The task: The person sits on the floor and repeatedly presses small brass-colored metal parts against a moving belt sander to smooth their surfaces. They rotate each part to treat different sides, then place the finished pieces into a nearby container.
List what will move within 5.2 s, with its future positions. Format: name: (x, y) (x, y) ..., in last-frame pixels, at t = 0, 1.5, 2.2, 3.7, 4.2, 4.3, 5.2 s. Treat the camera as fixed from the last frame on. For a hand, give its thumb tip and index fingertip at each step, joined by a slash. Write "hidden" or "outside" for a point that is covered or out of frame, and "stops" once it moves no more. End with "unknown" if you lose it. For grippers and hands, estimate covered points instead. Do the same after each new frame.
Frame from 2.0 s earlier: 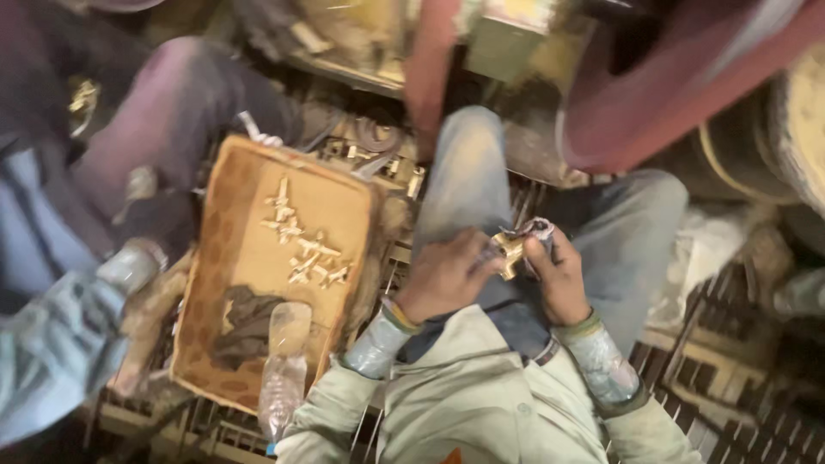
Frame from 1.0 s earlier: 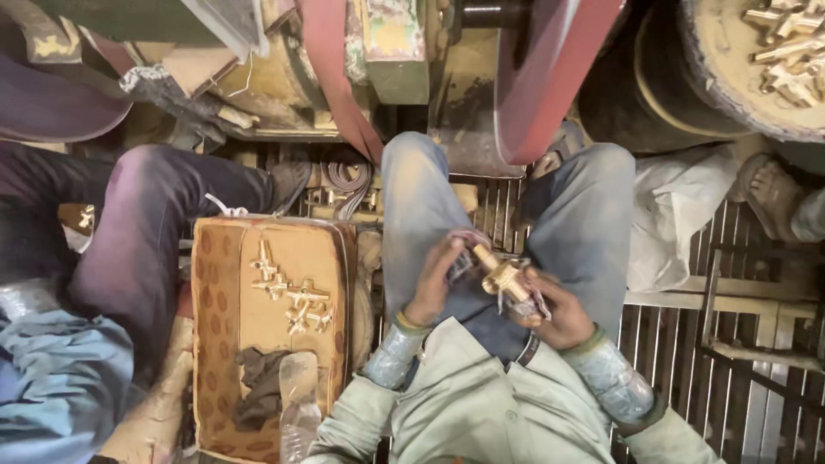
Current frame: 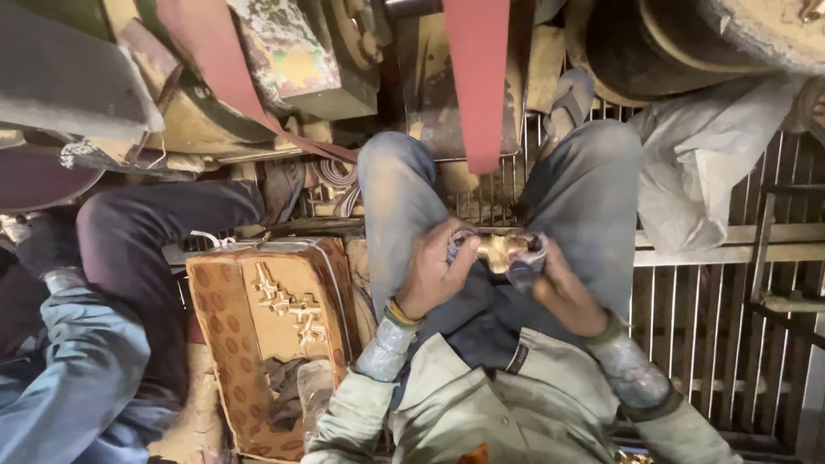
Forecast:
brass cross-shaped valve fitting: (499, 250) (500, 180) (475, 201) (490, 258) (486, 239) (498, 229) (494, 173)
rolled gray cloth grip pad: (528, 262) (535, 174) (515, 209) (519, 256) (521, 253) (528, 242) (524, 168)
rolled gray cloth grip pad: (460, 244) (481, 186) (439, 196) (426, 252) (448, 236) (463, 234) (462, 176)
left hand: (475, 238)/(472, 234) (488, 186)/(479, 168) (446, 191)/(456, 192) (425, 255)/(441, 241) (463, 233)/(468, 220) (470, 231)/(474, 217) (480, 175)/(484, 163)
right hand: (529, 282)/(527, 237) (515, 175)/(529, 166) (496, 216)/(498, 202) (498, 280)/(503, 246) (520, 266)/(517, 235) (523, 250)/(517, 230) (512, 174)/(511, 164)

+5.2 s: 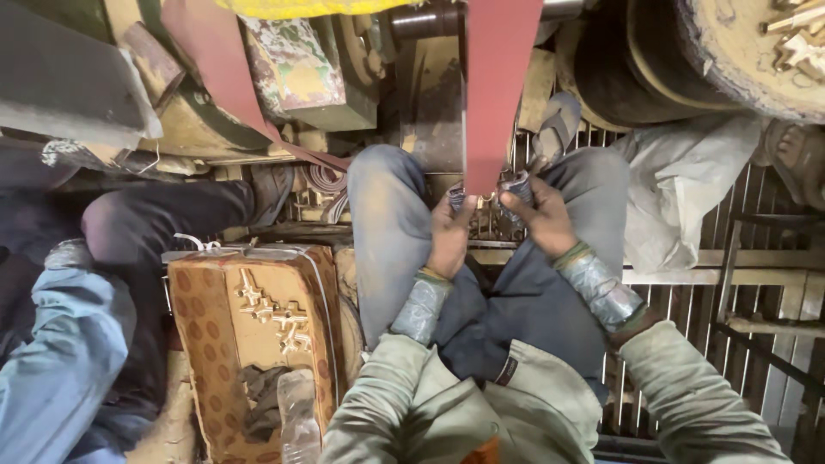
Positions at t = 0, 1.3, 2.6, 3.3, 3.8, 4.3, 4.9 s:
brass cross-shaped valve fitting: (487, 196) (460, 242) (471, 225) (470, 207) (466, 258) (492, 246) (493, 200)
rolled gray cloth grip pad: (516, 192) (499, 251) (510, 232) (503, 217) (514, 272) (527, 252) (529, 194)
rolled gray cloth grip pad: (456, 197) (429, 237) (443, 222) (446, 212) (434, 256) (463, 246) (466, 195)
left hand: (473, 197)/(478, 186) (441, 248)/(447, 231) (453, 236)/(457, 210) (449, 199)/(457, 209) (449, 269)/(451, 240) (468, 256)/(477, 235) (469, 201)/(484, 194)
right hand: (504, 197)/(503, 188) (494, 260)/(490, 234) (501, 242)/(503, 221) (495, 215)/(490, 207) (498, 289)/(505, 245) (516, 262)/(517, 242) (514, 203)/(516, 196)

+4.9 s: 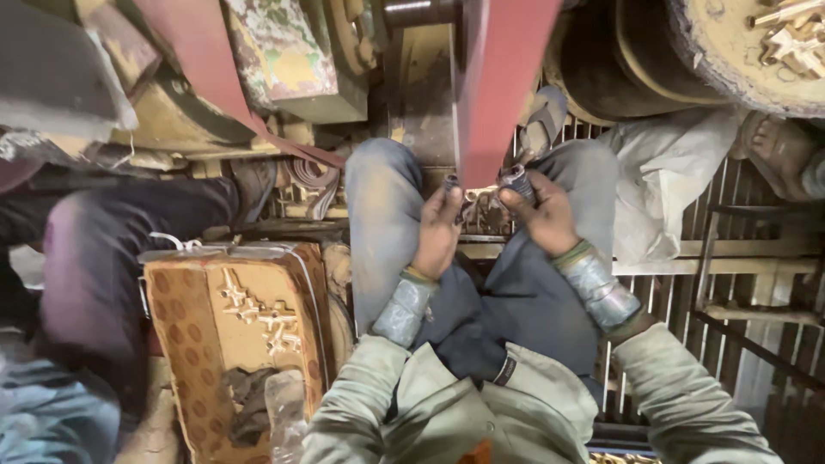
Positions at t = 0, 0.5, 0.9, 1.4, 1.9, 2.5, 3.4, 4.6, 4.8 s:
brass cross-shaped valve fitting: (480, 192) (476, 192) (458, 216) (466, 198) (460, 211) (456, 288) (475, 191) (458, 203) (463, 198)
rolled gray cloth grip pad: (517, 186) (493, 205) (494, 232) (486, 215) (486, 224) (491, 279) (502, 181) (486, 213) (486, 211)
rolled gray cloth grip pad: (452, 187) (438, 200) (425, 211) (438, 199) (438, 223) (434, 259) (439, 195) (417, 199) (427, 197)
left hand: (456, 193)/(470, 185) (468, 185)/(482, 182) (425, 217)/(440, 201) (450, 200)/(447, 190) (453, 231)/(436, 217) (448, 265)/(449, 259) (445, 188)/(454, 190) (427, 189)/(437, 194) (436, 192)/(440, 192)
right hand: (502, 195)/(503, 188) (480, 203)/(498, 186) (483, 241)/(490, 219) (497, 196)/(487, 188) (498, 214)/(477, 217) (482, 298)/(478, 267) (494, 197)/(490, 178) (479, 217)/(474, 204) (489, 199)/(474, 191)

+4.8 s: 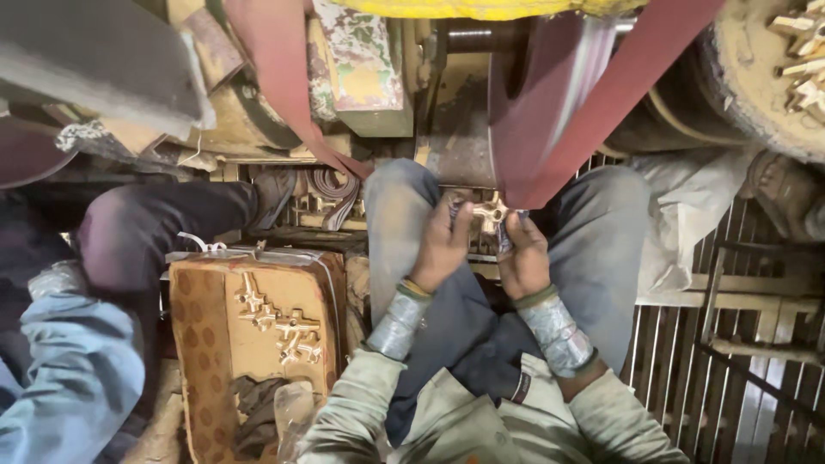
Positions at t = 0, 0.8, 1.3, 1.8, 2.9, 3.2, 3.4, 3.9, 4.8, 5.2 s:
brass cross-shaped valve fitting: (491, 213) (485, 251) (491, 216) (492, 242) (507, 218) (489, 237) (484, 217) (482, 209) (482, 211) (475, 213)
rolled gray cloth grip pad: (512, 227) (515, 246) (513, 226) (525, 246) (545, 225) (529, 246) (519, 231) (497, 231) (518, 221) (511, 218)
rolled gray cloth grip pad: (458, 210) (447, 264) (455, 211) (458, 236) (486, 231) (451, 230) (447, 209) (461, 212) (448, 209) (445, 224)
left hand: (468, 205)/(470, 206) (462, 268)/(460, 240) (468, 210)/(466, 213) (469, 226)/(465, 245) (483, 207)/(493, 208) (454, 228)/(465, 226) (456, 202)/(464, 206) (474, 201)/(465, 206) (460, 204)/(463, 212) (452, 199)/(451, 214)
right hand: (515, 215)/(501, 207) (510, 254)/(504, 235) (512, 221)/(505, 212) (517, 255)/(525, 234) (526, 228)/(546, 212) (511, 257)/(519, 240) (506, 236)/(510, 222) (502, 214)/(498, 204) (505, 220)/(507, 214) (498, 219)/(498, 218)

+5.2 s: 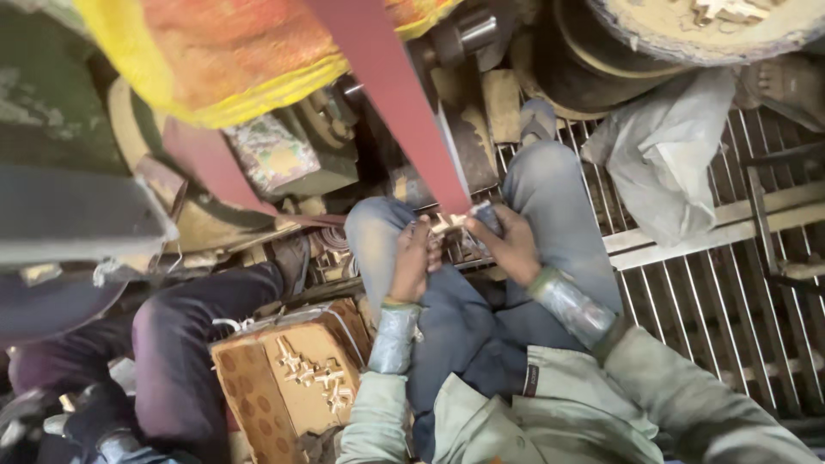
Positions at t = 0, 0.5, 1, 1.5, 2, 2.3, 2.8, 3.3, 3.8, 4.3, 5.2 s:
brass cross-shaped valve fitting: (450, 224) (446, 272) (485, 296) (496, 229) (492, 210) (504, 208) (508, 211) (497, 291) (499, 262) (502, 256) (504, 214)
rolled gray cloth grip pad: (483, 219) (490, 276) (511, 305) (526, 228) (517, 208) (531, 208) (529, 242) (526, 283) (516, 280) (523, 254) (527, 200)
rolled gray cloth grip pad: (417, 245) (406, 270) (453, 267) (466, 241) (468, 222) (473, 220) (473, 216) (462, 262) (454, 278) (472, 259) (471, 221)
left hand: (426, 218)/(431, 232) (416, 269)/(428, 256) (456, 263)/(474, 258) (480, 249)/(477, 229) (481, 219)/(478, 208) (486, 216)/(482, 207) (486, 211)/(473, 203) (457, 263)/(475, 265) (462, 273)/(464, 268) (485, 269)/(482, 244) (487, 216)/(485, 203)
right hand: (469, 225)/(473, 222) (476, 294)/(479, 261) (514, 293)/(496, 305) (518, 239)/(512, 208) (507, 216)/(499, 202) (517, 189)/(519, 206) (531, 174)/(540, 182) (526, 294)/(515, 272) (510, 290)/(502, 272) (539, 259)/(516, 232) (516, 194)/(509, 197)

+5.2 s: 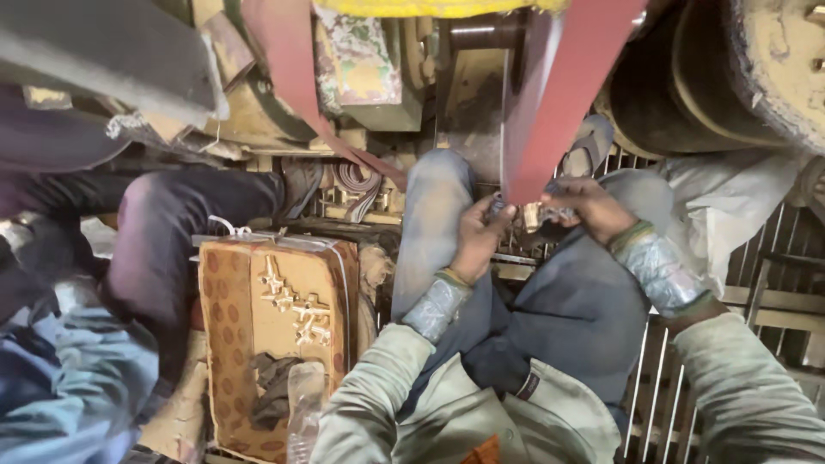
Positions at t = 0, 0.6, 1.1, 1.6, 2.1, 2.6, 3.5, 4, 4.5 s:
brass cross-shaped valve fitting: (531, 213) (521, 245) (527, 191) (531, 193) (693, 103) hidden hidden hidden hidden
brass cross-shaped valve fitting: (272, 276) (272, 276) (272, 276) (272, 276) (272, 276) (272, 276) (272, 276) (281, 235) (364, 271)
rolled gray cloth grip pad: (558, 206) (545, 249) (557, 187) (556, 187) (724, 118) (690, 113) (557, 208) (529, 215) (427, 261)
rolled gray cloth grip pad: (496, 208) (489, 238) (495, 200) (502, 194) hidden hidden (307, 298) (330, 287) (361, 272)
left hand: (514, 208)/(516, 195) (499, 242)/(499, 229) (512, 203)/(512, 197) (516, 199)/(518, 191) (543, 356)/(577, 322) (596, 338)/(624, 291) (324, 291)/(319, 289) (287, 230)/(280, 239) (362, 267)/(370, 265)
right hand: (550, 197)/(541, 198) (534, 260)/(542, 227) (542, 200)/(545, 178) (548, 174)/(538, 174) (744, 114)/(724, 111) (713, 103)/(699, 105) (552, 220)/(571, 198) (522, 213)/(527, 204) (423, 287)/(429, 232)

